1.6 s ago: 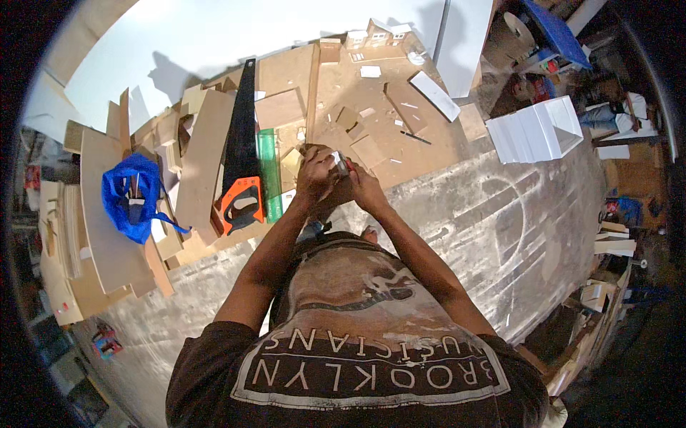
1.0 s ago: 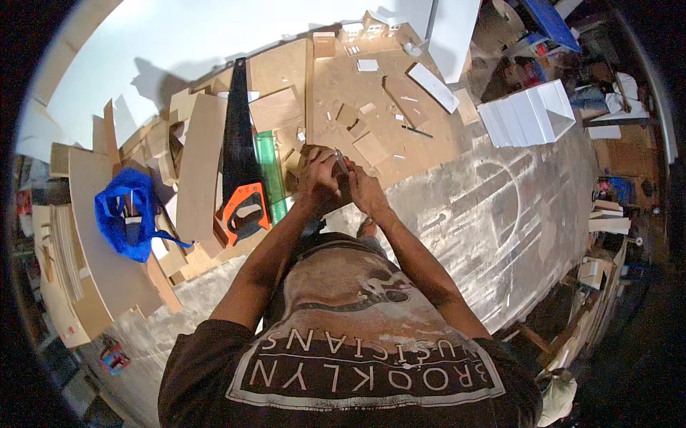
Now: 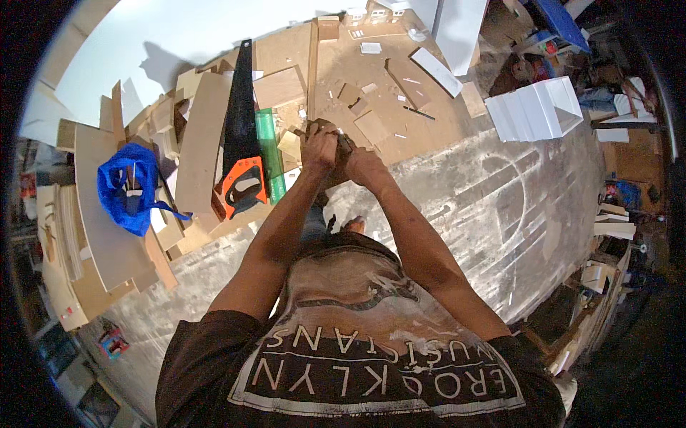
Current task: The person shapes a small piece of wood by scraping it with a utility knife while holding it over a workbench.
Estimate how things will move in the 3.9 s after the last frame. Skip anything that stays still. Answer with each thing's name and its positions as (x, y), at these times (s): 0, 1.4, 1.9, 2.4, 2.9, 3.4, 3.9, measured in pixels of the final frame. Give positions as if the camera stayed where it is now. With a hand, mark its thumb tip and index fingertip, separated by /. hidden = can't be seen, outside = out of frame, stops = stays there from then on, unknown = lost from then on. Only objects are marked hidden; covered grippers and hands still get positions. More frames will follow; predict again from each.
red utility knife: (347, 147) (398, 127) (404, 131) (397, 134) (385, 129) (395, 149) (397, 178)
small white piece of wood: hidden (373, 158) (379, 165) (371, 164) (368, 142) (354, 139) (355, 145)
left hand: (337, 144)/(336, 135) (374, 149)/(375, 150) (378, 157)/(384, 159) (371, 156)/(376, 158) (360, 155)/(365, 155) (338, 138)/(342, 138) (344, 142)/(351, 138)
right hand: (351, 160)/(360, 157) (380, 145)/(380, 153) (384, 154)/(383, 159) (377, 156)/(377, 160) (368, 152)/(369, 156) (381, 159)/(382, 164) (389, 186)/(389, 191)

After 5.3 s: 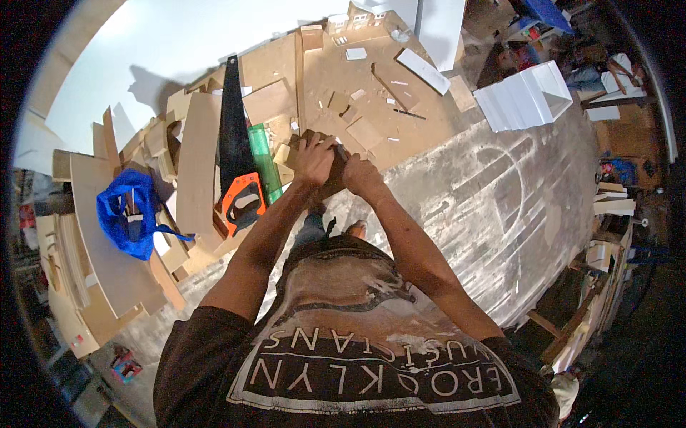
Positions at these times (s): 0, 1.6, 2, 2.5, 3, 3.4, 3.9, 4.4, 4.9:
red utility knife: (344, 154) (343, 154) (358, 176) (390, 157) (392, 135) (399, 148) (398, 169) (379, 150) (377, 157)
small white piece of wood: (338, 142) (338, 142) (339, 149) (348, 158) (368, 167) (378, 179) (376, 198) (354, 177) (330, 146)
left hand: (326, 161)/(330, 149) (331, 159)/(332, 151) (331, 153)/(331, 141) (347, 159)/(347, 155) (368, 164)/(373, 165) (373, 175)/(379, 175) (370, 193)/(372, 191) (352, 173)/(352, 172) (329, 147)/(324, 131)
right hand: (347, 167)/(355, 163) (346, 173)/(354, 167) (361, 191)/(367, 186) (373, 168)/(377, 170) (374, 160)/(375, 169) (382, 174)/(383, 177) (382, 191)/(384, 195) (364, 167)/(368, 169) (377, 166)/(376, 176)

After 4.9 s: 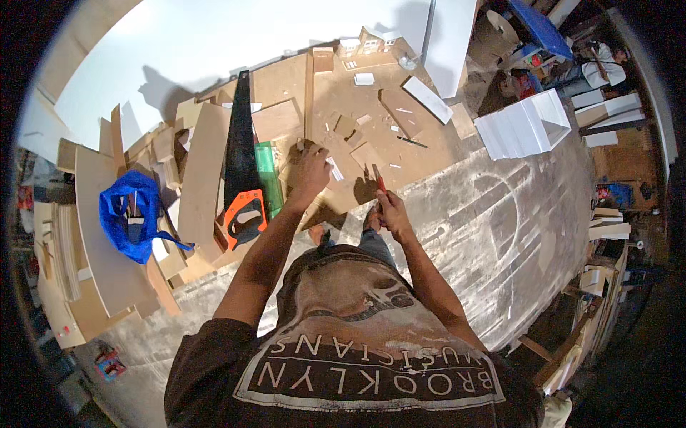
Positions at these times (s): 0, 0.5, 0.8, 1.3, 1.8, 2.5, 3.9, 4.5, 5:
red utility knife: (379, 183) (347, 176) (337, 169) (332, 170) (352, 190) (352, 153) (394, 163) (431, 133) (439, 130)
small white piece of wood: (334, 169) (332, 168) (329, 163) (332, 166) (335, 168) (342, 171) (365, 190) (416, 155) (388, 177)
left hand: (334, 170)/(330, 154) (331, 179)/(326, 159) (328, 179)/(326, 161) (331, 178)/(328, 170) (333, 178)/(325, 166) (339, 169)/(338, 158) (363, 190)/(360, 181) (409, 152)/(410, 154) (395, 184)/(393, 183)
right hand: (379, 191)/(377, 200) (349, 183)/(349, 176) (341, 175)/(340, 170) (333, 184)/(344, 176) (356, 208)/(358, 202) (344, 170)/(345, 170) (378, 182)/(379, 185) (425, 154)/(426, 156) (441, 141)/(439, 142)

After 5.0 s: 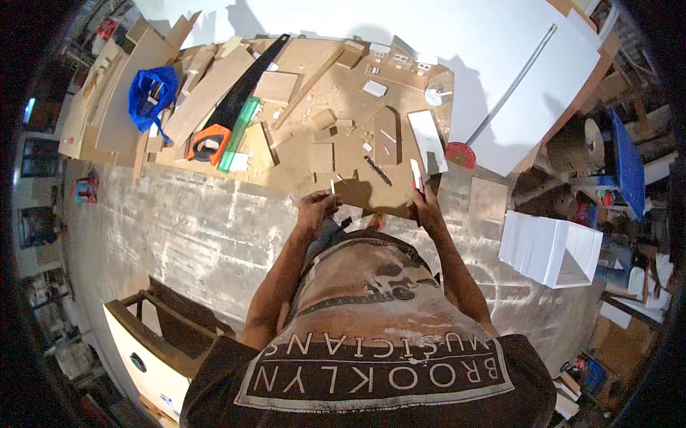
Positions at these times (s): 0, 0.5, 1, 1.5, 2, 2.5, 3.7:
red utility knife: (417, 179) (406, 175) (406, 169) stops
small white piece of wood: (332, 187) (338, 185) (349, 188) (354, 187) (352, 184) (351, 185) (350, 198)
left hand: (333, 197)/(335, 196) (335, 193)/(334, 193) (339, 189)/(340, 187) (342, 180)/(343, 177) (337, 182)/(342, 178) (339, 184)/(346, 179) (348, 187)/(352, 187)
right hand: (412, 190)/(412, 191) (405, 189)/(413, 172) (359, 197)/(356, 191) (355, 194)/(361, 189) (357, 187)/(357, 182) (352, 187)/(357, 182) (400, 184)/(408, 179)

